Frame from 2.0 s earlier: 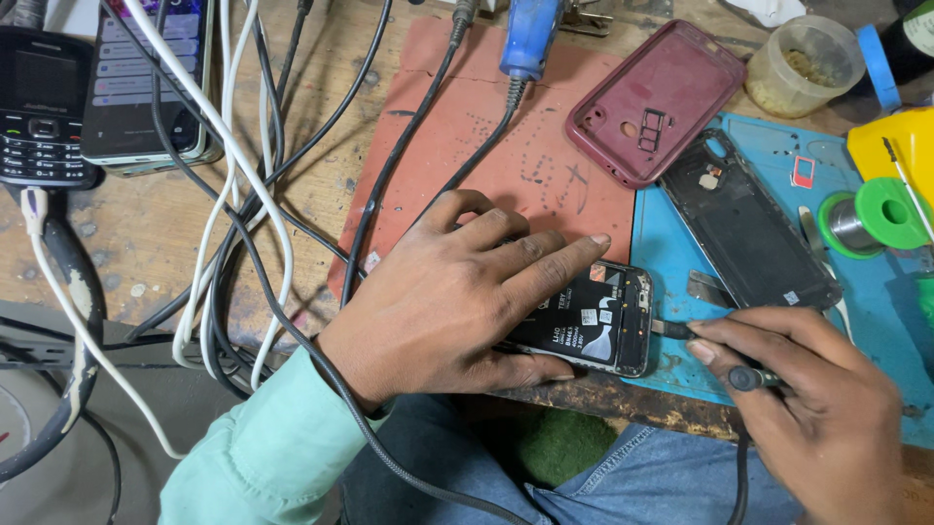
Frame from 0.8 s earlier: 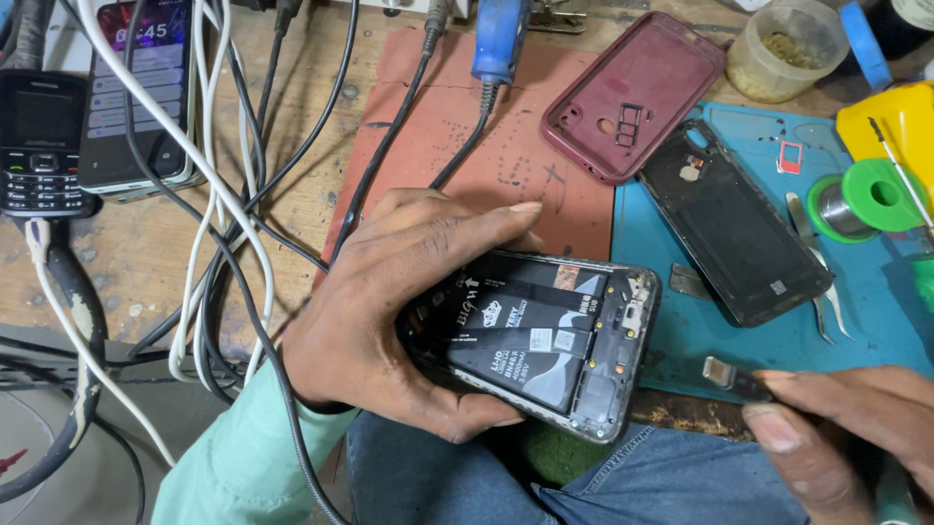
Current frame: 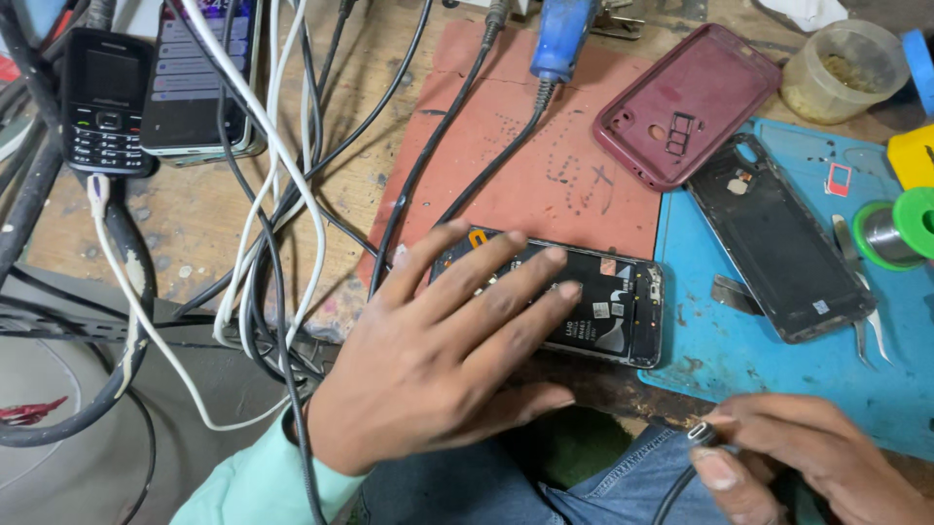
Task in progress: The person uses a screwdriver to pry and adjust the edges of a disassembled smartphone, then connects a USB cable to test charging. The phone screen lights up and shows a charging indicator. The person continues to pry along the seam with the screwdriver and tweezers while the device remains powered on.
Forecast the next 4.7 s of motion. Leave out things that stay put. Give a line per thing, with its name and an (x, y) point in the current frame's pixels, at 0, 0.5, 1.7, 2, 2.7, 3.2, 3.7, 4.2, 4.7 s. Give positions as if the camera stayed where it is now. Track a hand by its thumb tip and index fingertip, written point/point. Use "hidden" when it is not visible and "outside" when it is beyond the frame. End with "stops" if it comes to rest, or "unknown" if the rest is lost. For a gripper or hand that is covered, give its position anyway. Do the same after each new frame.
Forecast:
black smartphone with exposed battery: (552, 296) (548, 296) (548, 296) (548, 296) (548, 296) (548, 296) (548, 296) (544, 295) (566, 321)
black USB cable: (292, 394) (279, 420) (321, 466) (327, 466) (295, 310) stops
white USB cable with green-tipped plug: (220, 332) (220, 332) (234, 384) (287, 401) (345, 467) (389, 513) (485, 493) (546, 481) (557, 466)
green precision screwdriver: (806, 505) hidden (600, 475) (591, 469) (544, 523) outside (819, 496) (817, 462) (827, 464)
left hand: (563, 388)/(567, 286) (411, 485)/(428, 456) (295, 349)/(308, 347) (265, 377)/(287, 376) (312, 429)/(343, 425) (350, 443)/(394, 426) outside (623, 391)/(639, 259) (596, 426)/(627, 258)
right hand: (701, 442)/(726, 432) (705, 493)/(694, 448) (580, 465)/(573, 421) (579, 481)/(567, 414) (493, 511)/(493, 475) outside/(551, 496) (738, 431)/(746, 382) (726, 398)/(762, 365) (757, 401)/(763, 364)

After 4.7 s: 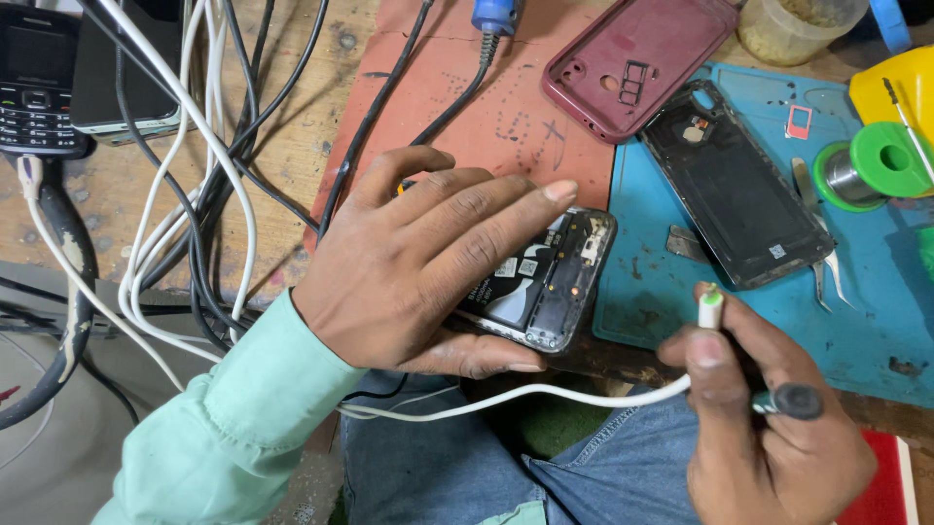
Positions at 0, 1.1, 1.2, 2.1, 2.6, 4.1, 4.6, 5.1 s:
black smartphone with exposed battery: (504, 274) (490, 273) (490, 276) (497, 276) (501, 287) (474, 257) stops
white USB cable with green-tipped plug: (467, 408) (472, 428) (469, 427) (454, 408) (439, 402) (476, 427) (467, 436) (469, 430)
green precision screwdriver: (771, 403) (705, 479) (713, 477) (722, 384) (790, 393) (672, 333) stops
left hand: (527, 375)/(542, 195) (532, 377)/(547, 187) (537, 379)/(549, 186) (534, 377)/(545, 188) (535, 381)/(551, 200) (558, 355)/(599, 218) (560, 363)/(589, 218) (486, 353)/(434, 179)
right hand: (702, 345)/(711, 309) (632, 427)/(651, 393) (648, 414)/(660, 372) (647, 338)/(661, 284) (663, 359)/(660, 325) (659, 350)/(630, 287) (623, 340)/(628, 292) (612, 344)/(617, 285)

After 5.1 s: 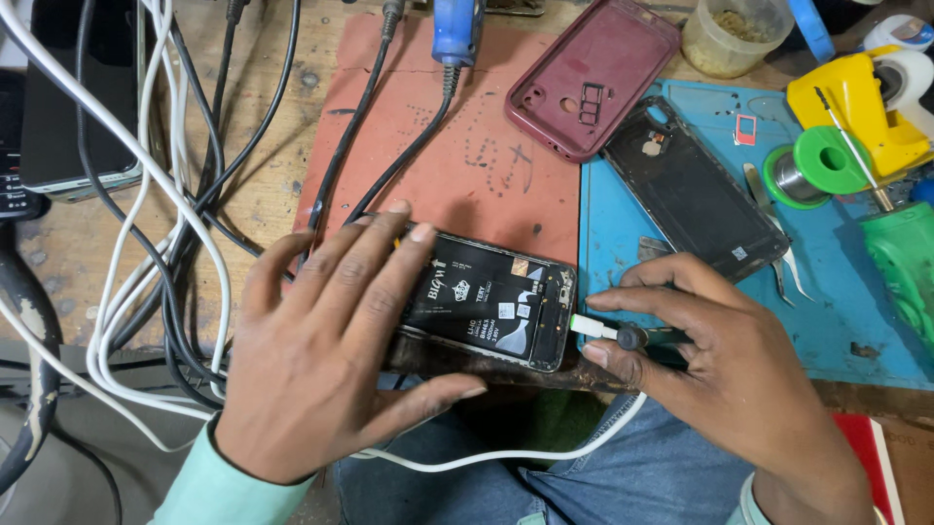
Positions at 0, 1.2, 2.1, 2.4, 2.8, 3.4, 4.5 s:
black smartphone with exposed battery: (455, 295) (462, 253) (481, 211) (481, 210) (500, 228) (488, 320) (502, 261)
white USB cable with green-tipped plug: (467, 461) (449, 455) (434, 449) (438, 447) (442, 445) (449, 453) (457, 449)
green precision screwdriver: (654, 337) (668, 317) (667, 260) (668, 262) (708, 284) (701, 397) (694, 279)
left hand: (478, 385)/(411, 221) (417, 348)/(229, 208) (404, 338)/(262, 206) (405, 338)/(268, 209) (405, 337)/(267, 208) (400, 347)/(320, 217) (405, 342)/(330, 222)
right hand: (598, 359)/(596, 301) (575, 316)/(585, 252) (576, 244)/(593, 190) (579, 246)/(596, 194) (607, 257)/(631, 209) (610, 365)/(614, 310) (608, 274)/(621, 229)

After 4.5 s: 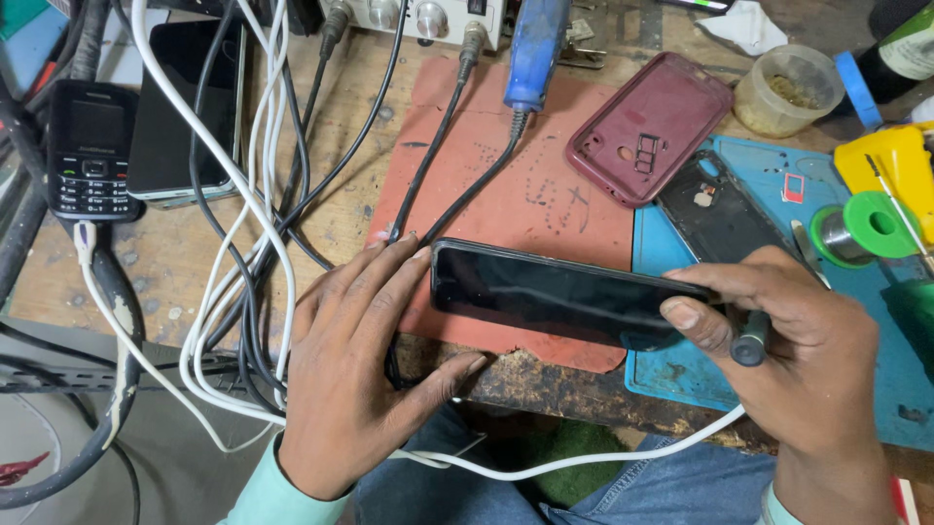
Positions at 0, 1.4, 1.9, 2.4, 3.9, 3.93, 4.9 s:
black smartphone with exposed battery: (562, 296) (526, 341) (556, 359) (546, 357) (422, 350) (435, 354) (490, 330)
white USB cable with green-tipped plug: (511, 475) (536, 498) (525, 508) (527, 515) (252, 388) (252, 392) (538, 450)
green precision screwdriver: (756, 330) (737, 443) (641, 319) (651, 314) (547, 246) (546, 247) (572, 245)
left hand: (474, 366)/(418, 249) (518, 398)/(531, 320) (528, 425)/(539, 320) (520, 415)/(537, 321) (428, 398)/(450, 295) (449, 399)/(452, 302) (337, 337)/(451, 294)
right hand: (668, 317)/(683, 276) (627, 392)/(674, 310) (562, 339)/(580, 266) (563, 339)/(584, 271) (580, 301)/(571, 246) (579, 300)/(571, 246) (583, 275)/(586, 234)

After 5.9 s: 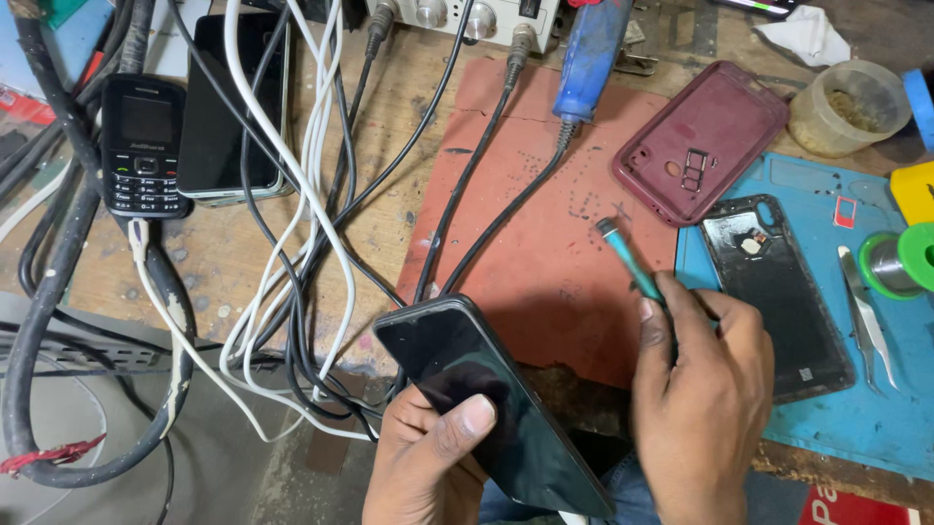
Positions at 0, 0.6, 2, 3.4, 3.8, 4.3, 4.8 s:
black smartphone with exposed battery: (493, 408) (480, 408) (465, 448) (497, 420) stops
white USB cable with green-tipped plug: (572, 518) (567, 499) (347, 420) (374, 447) stops
green precision screwdriver: (639, 274) (718, 398) (659, 519) (692, 409) stops
left hand: (479, 401)/(490, 374) (481, 394)/(482, 369) (467, 460)/(481, 442) (520, 416)/(517, 385) stops
right hand: (648, 312)/(665, 279) (656, 406)/(677, 355) (683, 481)/(588, 492) (623, 421)/(685, 391) (612, 416)/(677, 382) (622, 413)/(677, 390) (622, 414)/(681, 383)

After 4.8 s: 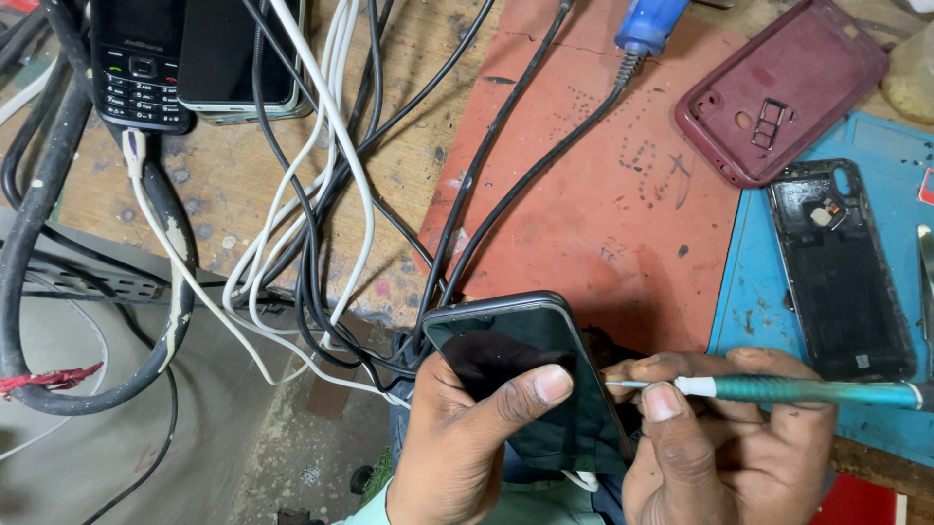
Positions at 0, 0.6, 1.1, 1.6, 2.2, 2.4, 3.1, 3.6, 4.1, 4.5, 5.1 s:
black smartphone with exposed battery: (525, 382) (524, 382) (526, 381) (525, 377) (529, 378) (528, 378) (528, 376) (534, 414) (536, 416) (511, 398) (513, 392)
green precision screwdriver: (773, 389) (774, 393) (773, 393) (774, 390) (838, 353) (782, 265) (679, 240) stops
tiny phone side button: hidden hidden hidden hidden hidden hidden hidden hidden (653, 428) (596, 425) (603, 430)
left hand: (557, 385)/(550, 350) (554, 380)/(550, 347) (555, 377)/(548, 347) (555, 376)/(549, 356) (557, 378)/(550, 352) (557, 376)/(548, 340) (550, 374)/(535, 335) (522, 398)/(530, 374) (534, 418)/(542, 402) (546, 429)/(551, 418) (550, 430)/(552, 416)
right hand: (671, 388)/(742, 359) (665, 394)/(741, 370) (665, 391)/(742, 362) (654, 388)/(728, 361) (732, 353)/(807, 300) (731, 338)/(789, 264) (842, 125)/(852, 101) (801, 127)/(827, 112) (683, 450)/(686, 428) (629, 430)/(626, 419) (624, 439)/(629, 431)

